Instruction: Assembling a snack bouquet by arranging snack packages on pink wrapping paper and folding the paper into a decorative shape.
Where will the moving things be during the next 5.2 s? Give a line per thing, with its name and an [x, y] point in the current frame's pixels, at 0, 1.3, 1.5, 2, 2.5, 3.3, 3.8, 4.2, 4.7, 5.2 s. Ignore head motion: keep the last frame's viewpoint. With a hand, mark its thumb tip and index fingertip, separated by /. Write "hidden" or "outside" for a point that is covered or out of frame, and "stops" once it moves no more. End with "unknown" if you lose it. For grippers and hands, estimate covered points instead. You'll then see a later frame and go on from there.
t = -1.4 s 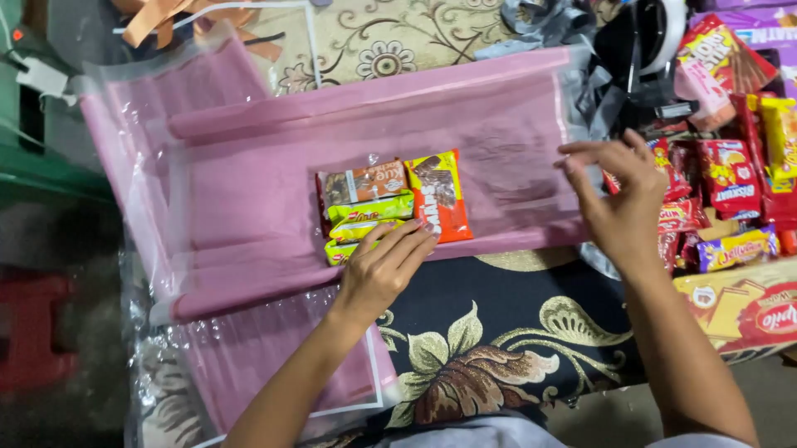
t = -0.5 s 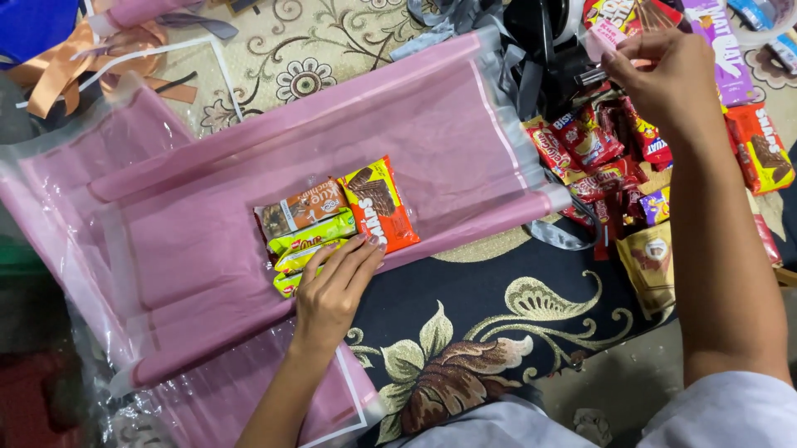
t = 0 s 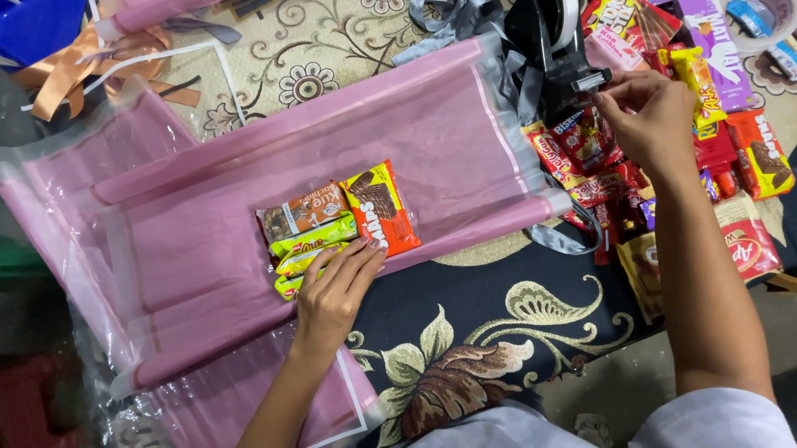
left hand: [378, 259]/[384, 254] [373, 261]/[380, 248] [374, 263]/[383, 243] [379, 260]/[384, 247] [381, 261]/[383, 249] [339, 268]/[331, 244] [319, 305]/[306, 286] [302, 298]/[293, 289] [300, 292]/[296, 289] [312, 290]/[306, 291]
right hand: [600, 97]/[599, 101] [402, 262]/[422, 195] [399, 262]/[415, 200] [402, 272]/[411, 219] [398, 269]/[408, 251] [404, 269]/[397, 253] [358, 290]/[350, 274] [345, 277]/[343, 265] [342, 282]/[343, 268] [346, 278]/[346, 271]

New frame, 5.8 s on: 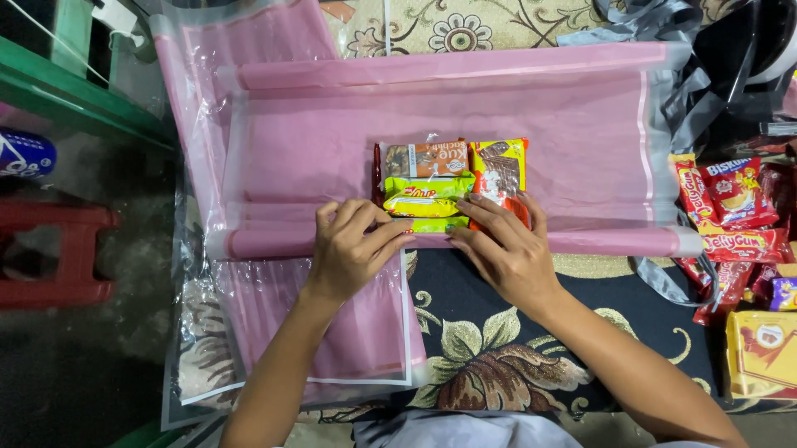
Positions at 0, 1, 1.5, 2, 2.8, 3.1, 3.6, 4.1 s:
left hand: [409, 232]/[407, 226] [410, 234]/[408, 202] [415, 232]/[405, 205] [407, 232]/[397, 208] [410, 234]/[402, 206] stops
right hand: [452, 239]/[454, 234] [469, 230]/[457, 226] [729, 118]/[710, 113] outside outside outside/[788, 155] [777, 156]/[781, 162] [591, 211]/[574, 196]

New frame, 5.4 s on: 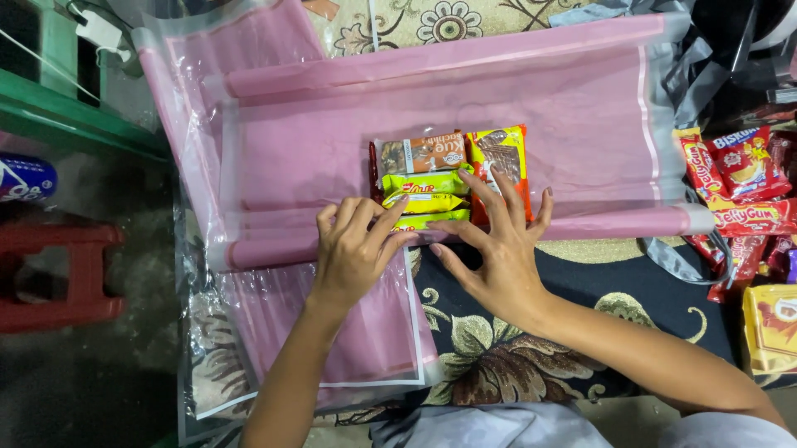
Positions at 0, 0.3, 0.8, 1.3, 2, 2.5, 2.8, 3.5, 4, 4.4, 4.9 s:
pink wrapping paper sheet with folded edges: [443, 147] [444, 147] [444, 147] [444, 146] [443, 147] [442, 147] [444, 147] [442, 151] [442, 147] [454, 187] [453, 186]
left hand: [416, 234]/[406, 199] [417, 234]/[406, 198] [417, 234]/[407, 200] [416, 233]/[408, 198] [417, 233]/[407, 199] [416, 233]/[407, 199] [419, 235]/[414, 213] [482, 323]/[449, 260] [435, 268]/[431, 237] [421, 255]/[435, 231] [437, 245]/[430, 224]
right hand: [433, 244]/[433, 230] [429, 239]/[438, 217] [442, 238]/[434, 224] [430, 235]/[436, 223] [429, 244]/[434, 227] [432, 243]/[429, 214] [450, 243]/[444, 207] [462, 163]/[454, 132] [476, 62]/[470, 57] [492, 202]/[478, 179] [479, 258]/[467, 211]

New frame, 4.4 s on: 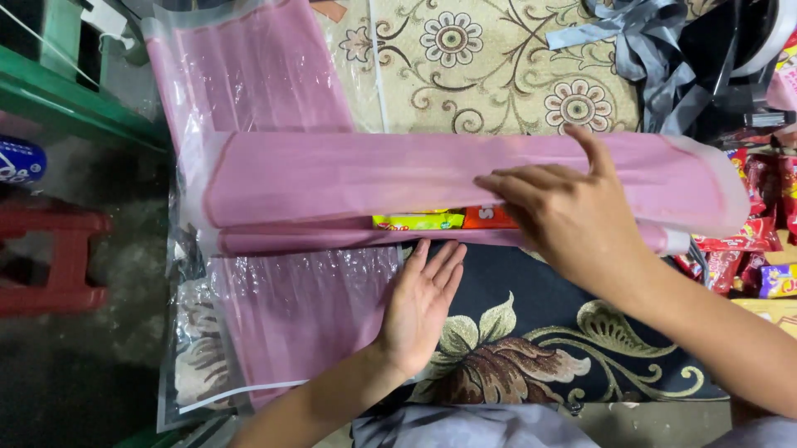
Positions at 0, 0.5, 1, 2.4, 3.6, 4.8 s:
pink wrapping paper sheet with folded edges: [455, 187] [452, 188] [452, 191] [482, 104] [475, 145] [465, 190]
left hand: [419, 253]/[432, 232] [434, 244]/[427, 225] [429, 223]/[443, 232] [524, 298]/[496, 206] [418, 224]/[398, 182] [449, 334]/[430, 304]
right hand: [491, 204]/[479, 181] [474, 259]/[466, 212] [486, 178]/[471, 165] [478, 129]/[474, 128] [541, 197]/[555, 137] [488, 317]/[489, 296]

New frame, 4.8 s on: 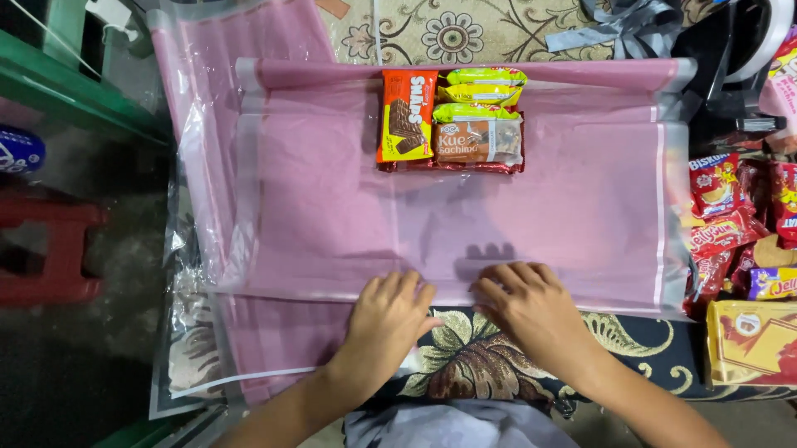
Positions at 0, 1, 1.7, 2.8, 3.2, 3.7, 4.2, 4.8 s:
pink wrapping paper sheet with folded edges: [458, 184] [456, 175] [457, 162] [457, 159] stops
left hand: [439, 326]/[421, 295] [401, 272]/[383, 262] [393, 202]/[377, 200] [405, 222]/[389, 192] [407, 224]/[375, 176] [396, 231]/[346, 184] [389, 222]/[388, 201] [433, 247]/[430, 217]
right hand: [477, 309]/[479, 288] [482, 270]/[513, 261] [519, 191]/[521, 188] [480, 215]/[473, 200] [492, 209]/[514, 193] [498, 211]/[519, 191] [497, 204]/[518, 186] [466, 233]/[467, 207]

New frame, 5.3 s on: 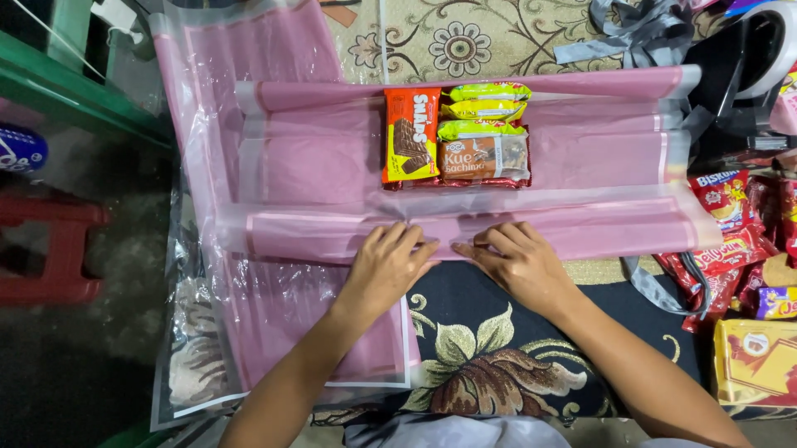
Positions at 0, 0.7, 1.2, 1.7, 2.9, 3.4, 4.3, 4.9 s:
left hand: [433, 260]/[432, 245] [358, 242]/[331, 183] [428, 256]/[417, 254] [406, 258]/[399, 250] [386, 263]/[358, 187] [348, 232]/[287, 183] [436, 269]/[445, 242] [427, 256]/[415, 253]
right hand: [466, 254]/[467, 251] [468, 258]/[475, 246] [471, 256]/[478, 248] [491, 257]/[504, 250] [513, 250]/[504, 214] [579, 251]/[558, 197] [495, 272]/[494, 245] [479, 252]/[494, 251]

